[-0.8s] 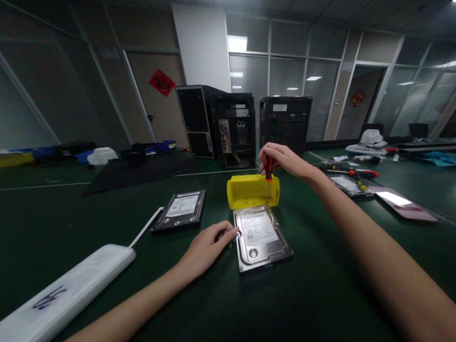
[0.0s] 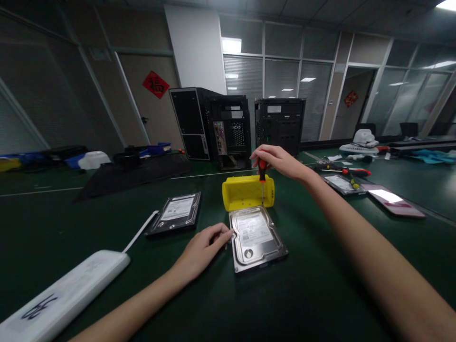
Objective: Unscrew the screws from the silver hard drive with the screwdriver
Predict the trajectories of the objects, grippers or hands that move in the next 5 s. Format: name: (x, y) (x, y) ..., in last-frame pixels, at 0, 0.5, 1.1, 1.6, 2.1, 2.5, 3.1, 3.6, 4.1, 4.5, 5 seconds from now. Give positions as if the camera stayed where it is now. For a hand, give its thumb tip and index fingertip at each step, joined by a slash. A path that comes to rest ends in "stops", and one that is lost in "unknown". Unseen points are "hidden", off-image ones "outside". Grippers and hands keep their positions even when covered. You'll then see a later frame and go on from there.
red and black screwdriver: (262, 176) (264, 175) (263, 176) (263, 176) (266, 176) (264, 176) (263, 176) (261, 173) (231, 199) (233, 197) (231, 200)
right hand: (258, 154)/(255, 163) (257, 155)/(259, 161) (254, 162)/(255, 160) (261, 154)/(253, 156) (257, 158)/(255, 159) (256, 159)/(255, 161) (259, 159)/(254, 157) (256, 159)/(255, 155) (225, 183)/(222, 177) (227, 180)/(223, 175) (224, 186)/(223, 180)

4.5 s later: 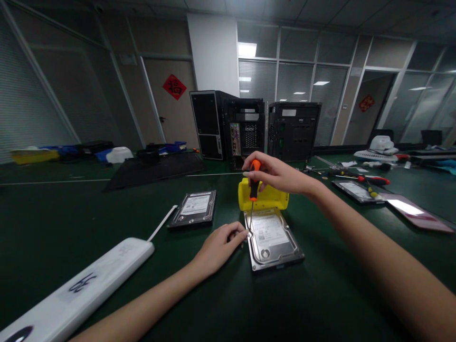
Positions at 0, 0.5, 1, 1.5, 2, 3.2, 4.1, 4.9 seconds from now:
red and black screwdriver: (254, 194) (251, 197) (251, 199) (243, 202) (248, 201) stops
left hand: (248, 231)/(247, 239) (248, 232)/(246, 241) (249, 232)/(246, 241) (246, 227)/(250, 228) stops
right hand: (249, 178)/(244, 172) (246, 183)/(244, 177) (248, 175)/(244, 181) (232, 192)/(240, 189) (238, 172)/(234, 184) (235, 173)/(252, 187) (235, 181)/(244, 189) (238, 180)/(251, 189)

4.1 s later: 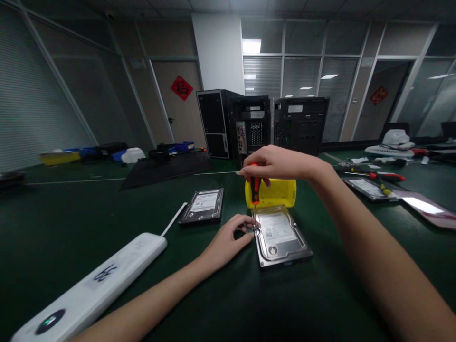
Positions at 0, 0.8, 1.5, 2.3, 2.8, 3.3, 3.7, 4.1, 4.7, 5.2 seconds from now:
red and black screwdriver: (255, 198) (258, 198) (257, 198) (276, 200) (275, 205) (268, 207) (260, 206) (254, 198) (255, 198) (250, 196)
right hand: (241, 178)/(250, 186) (244, 177)/(257, 186) (249, 180)/(254, 184) (277, 182)/(284, 184) (280, 191)/(281, 189) (270, 197)/(268, 193) (259, 191)/(258, 189) (246, 184)/(242, 171) (250, 174)/(246, 173) (238, 183)/(236, 179)

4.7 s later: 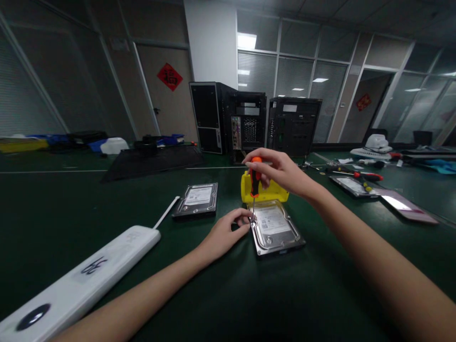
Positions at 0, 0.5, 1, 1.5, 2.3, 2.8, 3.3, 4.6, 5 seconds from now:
left hand: (250, 224)/(255, 218) (250, 222)/(255, 218) (249, 220)/(254, 216) (250, 221)/(254, 216) (250, 220)/(253, 216) (255, 224)/(254, 218) (255, 227)/(255, 219) (264, 264)/(259, 211) (263, 253)/(256, 208)
right hand: (251, 167)/(246, 166) (239, 175)/(236, 172) (230, 166)/(236, 174) (232, 166)/(235, 172) (232, 169)/(242, 176) (241, 160)/(243, 174) (236, 172)/(246, 177) (235, 167)/(241, 178) (235, 174)/(241, 176)

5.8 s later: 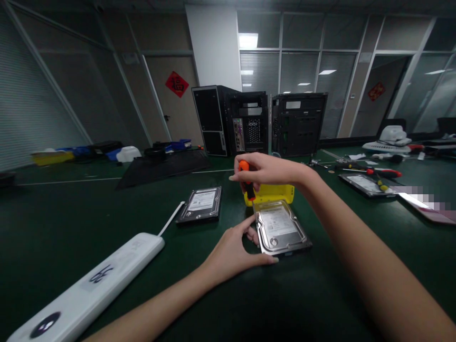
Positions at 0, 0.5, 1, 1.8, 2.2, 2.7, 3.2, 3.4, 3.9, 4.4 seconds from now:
right hand: (233, 182)/(239, 181) (236, 173)/(240, 179) (238, 179)/(238, 177) (242, 170)/(244, 182) (236, 171)/(243, 181) (237, 164)/(243, 178) (238, 170)/(248, 176) (235, 170)/(249, 177) (239, 167)/(243, 182) (232, 179)/(238, 183)

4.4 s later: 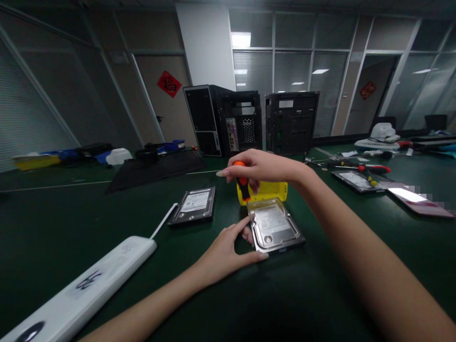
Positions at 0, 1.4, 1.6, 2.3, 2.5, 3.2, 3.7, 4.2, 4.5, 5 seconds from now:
right hand: (222, 179)/(229, 184) (225, 172)/(228, 183) (222, 178)/(222, 180) (226, 174)/(230, 181) (224, 178)/(226, 179) (235, 165)/(233, 176) (229, 171)/(244, 178) (232, 173)/(234, 178) (228, 175)/(233, 180) (238, 167)/(238, 178)

